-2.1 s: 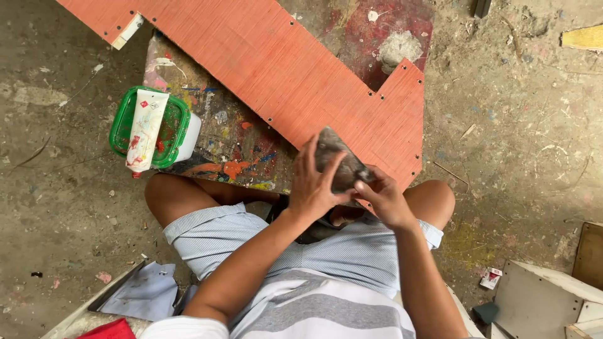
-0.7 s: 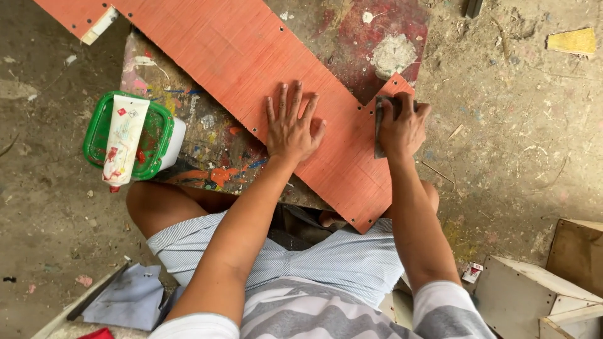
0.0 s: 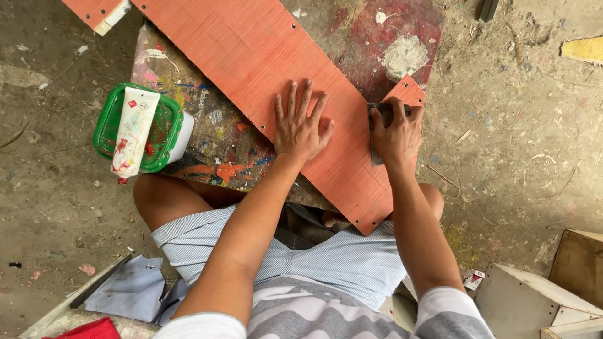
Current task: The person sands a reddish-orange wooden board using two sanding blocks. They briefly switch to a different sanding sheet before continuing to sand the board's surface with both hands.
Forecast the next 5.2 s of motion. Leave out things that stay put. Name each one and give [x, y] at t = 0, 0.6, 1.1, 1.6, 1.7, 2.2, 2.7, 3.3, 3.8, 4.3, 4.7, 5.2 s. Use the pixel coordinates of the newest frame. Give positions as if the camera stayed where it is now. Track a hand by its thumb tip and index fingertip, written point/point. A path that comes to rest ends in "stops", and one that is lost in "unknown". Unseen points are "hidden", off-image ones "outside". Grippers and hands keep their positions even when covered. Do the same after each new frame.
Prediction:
flat metal scraper blade: [379, 134] [379, 133] [395, 129] [380, 135] [407, 124] [438, 107] [417, 108] [431, 112] [400, 102] [426, 82] [422, 106] [421, 105]
right hand: [372, 110]/[386, 104] [373, 110]/[388, 106] [389, 110]/[409, 101] [369, 118]/[384, 108] [403, 105]/[421, 97] [437, 85]/[460, 79] [409, 88]/[427, 80] [437, 107]/[427, 96] [406, 107]/[408, 87] [438, 81]/[432, 78] [416, 86]/[432, 77] [413, 84]/[430, 74]

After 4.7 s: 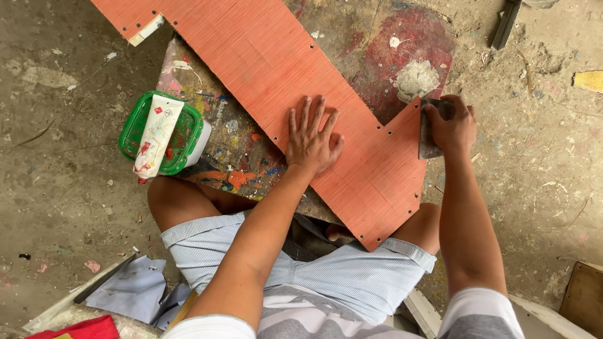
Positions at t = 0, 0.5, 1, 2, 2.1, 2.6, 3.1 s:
flat metal scraper blade: [431, 128] [430, 127] [446, 127] [424, 135] [434, 131] [405, 156] [394, 159]
right hand: [426, 109]/[442, 100] [423, 106]/[440, 98] [436, 105]/[457, 92] [417, 113]/[432, 104] [428, 111]/[445, 104] [398, 135]/[417, 128] [387, 138]/[406, 133]

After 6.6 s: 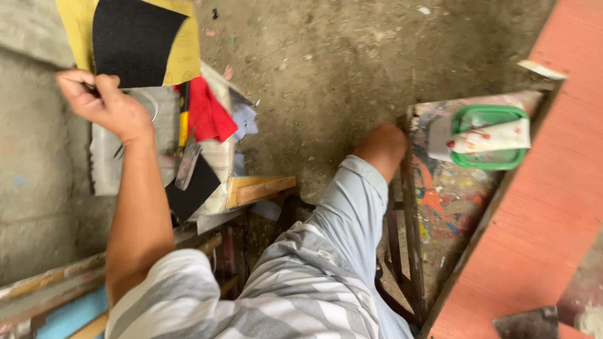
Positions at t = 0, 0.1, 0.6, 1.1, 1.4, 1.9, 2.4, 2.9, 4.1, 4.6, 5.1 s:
small black sandpaper piece: [135, 42] [161, 41] [437, 207] [528, 258] [490, 311] outside outside outside outside outside outside
yellow-backed sandpaper sheet: [181, 52] [229, 43] [462, 192] [461, 271] [436, 283] [444, 302] [482, 318] outside [420, 226] hidden hidden
left hand: [103, 86]/[96, 94] [121, 82]/[97, 92] [398, 179]/[391, 176] [473, 246]/[468, 227] [468, 273]/[469, 267] [487, 326]/[473, 312] [531, 324]/[505, 314] outside [443, 177]/[436, 174] unknown
right hand: [558, 310]/[570, 311] [560, 301]/[574, 303] [504, 272]/[487, 207] [484, 284]/[498, 277] outside outside/[502, 333] outside outside outside outside outside

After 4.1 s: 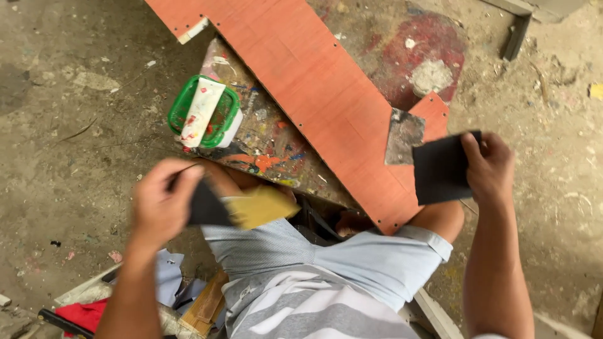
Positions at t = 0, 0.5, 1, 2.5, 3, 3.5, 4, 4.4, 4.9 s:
small black sandpaper piece: [445, 168] [416, 155] [411, 145] [346, 191] [355, 185] [352, 186] [355, 184] [355, 176] [366, 173]
right hand: [465, 136]/[466, 149] [449, 134]/[445, 144] [454, 137]/[453, 142] [356, 195]/[357, 191] [364, 192]/[366, 193] [362, 192]/[363, 193] [366, 192]/[367, 193] [370, 188]/[372, 191] [375, 183]/[375, 187]

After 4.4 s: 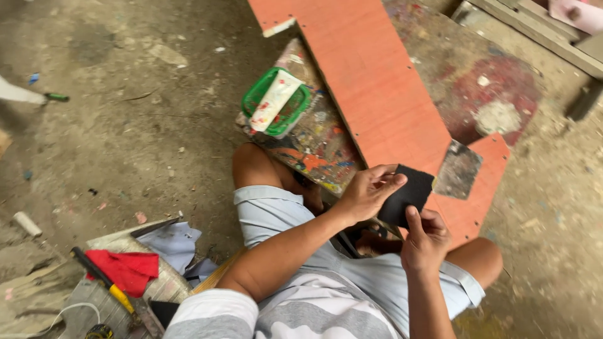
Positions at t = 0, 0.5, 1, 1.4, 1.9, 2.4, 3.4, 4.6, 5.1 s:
flat metal scraper blade: [458, 170] [458, 170] [458, 170] [458, 170] [458, 170] [463, 168] [460, 169] [470, 165] [470, 165]
small black sandpaper piece: [406, 196] [416, 196] [414, 224] [395, 219] [384, 209] [375, 217] [352, 209] [368, 151] [358, 141]
left hand: [402, 182]/[403, 188] [401, 204]/[396, 206] [394, 215]/[390, 216] [390, 207]/[384, 210] [378, 190]/[374, 192] [370, 198]/[366, 200] [347, 174]/[349, 182] [378, 162]/[360, 144] [366, 147]/[351, 130]
right hand: [415, 212]/[417, 214] [422, 208]/[420, 211] [416, 210]/[422, 203] [396, 213]/[399, 211] [418, 195]/[415, 191] [436, 178]/[487, 163] [437, 180]/[466, 166] [409, 155]/[420, 140] [408, 156]/[420, 142]

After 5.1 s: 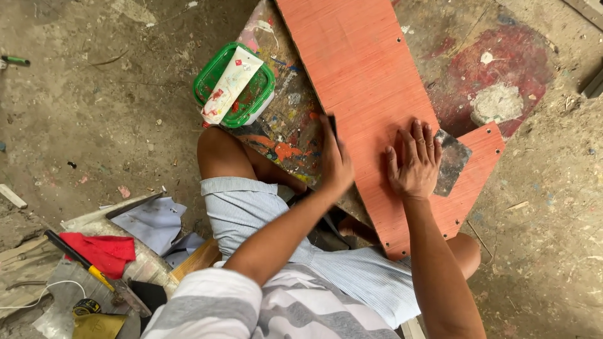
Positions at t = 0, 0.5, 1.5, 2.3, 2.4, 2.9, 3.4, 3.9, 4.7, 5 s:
small black sandpaper piece: [332, 128] [313, 65] [307, 60] outside outside [303, 44] [318, 87] [323, 90] outside [306, 45]
left hand: [340, 136]/[324, 115] [325, 81]/[306, 62] [314, 73]/[297, 49] [286, 7]/outside outside [312, 63]/[294, 39] [326, 90]/[308, 70] [333, 103]/[314, 84] outside [317, 56]/[294, 42]

